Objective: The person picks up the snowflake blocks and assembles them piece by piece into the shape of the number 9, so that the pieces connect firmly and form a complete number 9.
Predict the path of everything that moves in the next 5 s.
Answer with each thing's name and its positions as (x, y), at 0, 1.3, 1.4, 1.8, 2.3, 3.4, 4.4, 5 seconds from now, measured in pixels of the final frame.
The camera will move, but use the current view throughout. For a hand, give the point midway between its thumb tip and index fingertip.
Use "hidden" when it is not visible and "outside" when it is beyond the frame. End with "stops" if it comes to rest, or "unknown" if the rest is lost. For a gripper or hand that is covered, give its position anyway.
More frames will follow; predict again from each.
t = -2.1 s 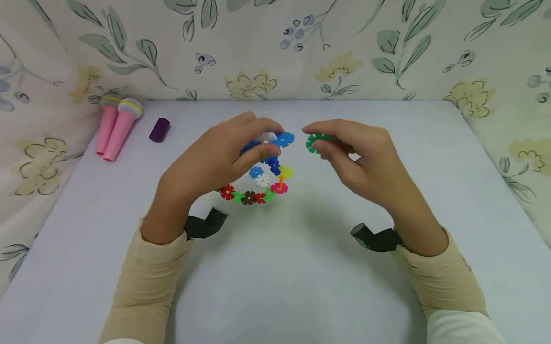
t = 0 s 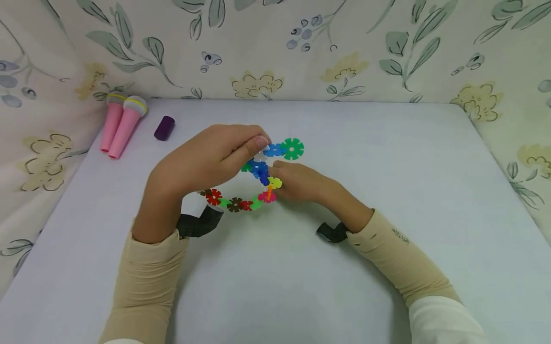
multicolored snowflake block chain: (259, 176) (293, 170) (293, 169) (296, 164) (299, 170) (286, 168) stops
green snowflake block: (293, 148) (316, 130) (317, 130) (322, 127) (323, 134) (301, 121) (297, 114) (303, 122)
white snowflake block: hidden (330, 144) (333, 143) (340, 134) (338, 141) (321, 127) (319, 120) (319, 129)
blue snowflake block: (266, 173) (266, 173) (266, 173) (266, 173) (266, 173) (266, 173) (343, 128) (332, 134)
left hand: (269, 151) (298, 127) (300, 127) (303, 127) (306, 135) (271, 134) (282, 110) (289, 123)
right hand: (270, 189) (334, 139) (337, 137) (342, 129) (338, 133) (261, 176) (340, 126) (329, 129)

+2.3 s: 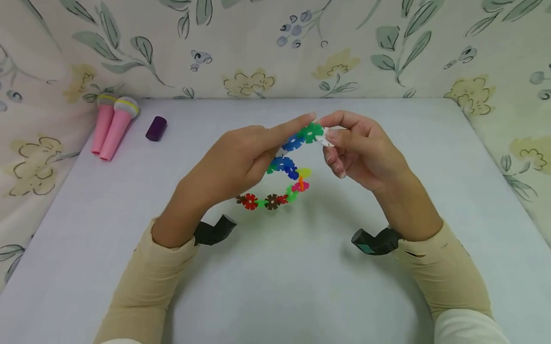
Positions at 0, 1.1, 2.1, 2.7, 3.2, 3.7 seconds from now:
multicolored snowflake block chain: (287, 169) (275, 167) (270, 163) (273, 166) (283, 181) hidden
green snowflake block: (312, 132) (290, 119) (285, 112) (291, 120) (329, 142) hidden
white snowflake block: (326, 139) (309, 124) (307, 118) (307, 127) hidden hidden
blue snowflake block: (255, 174) (255, 174) (330, 126) (320, 132) hidden hidden
left hand: (293, 133) (259, 133) (268, 109) (277, 122) (279, 161) unknown
right hand: (326, 130) (253, 175) (328, 124) (317, 127) (308, 143) unknown

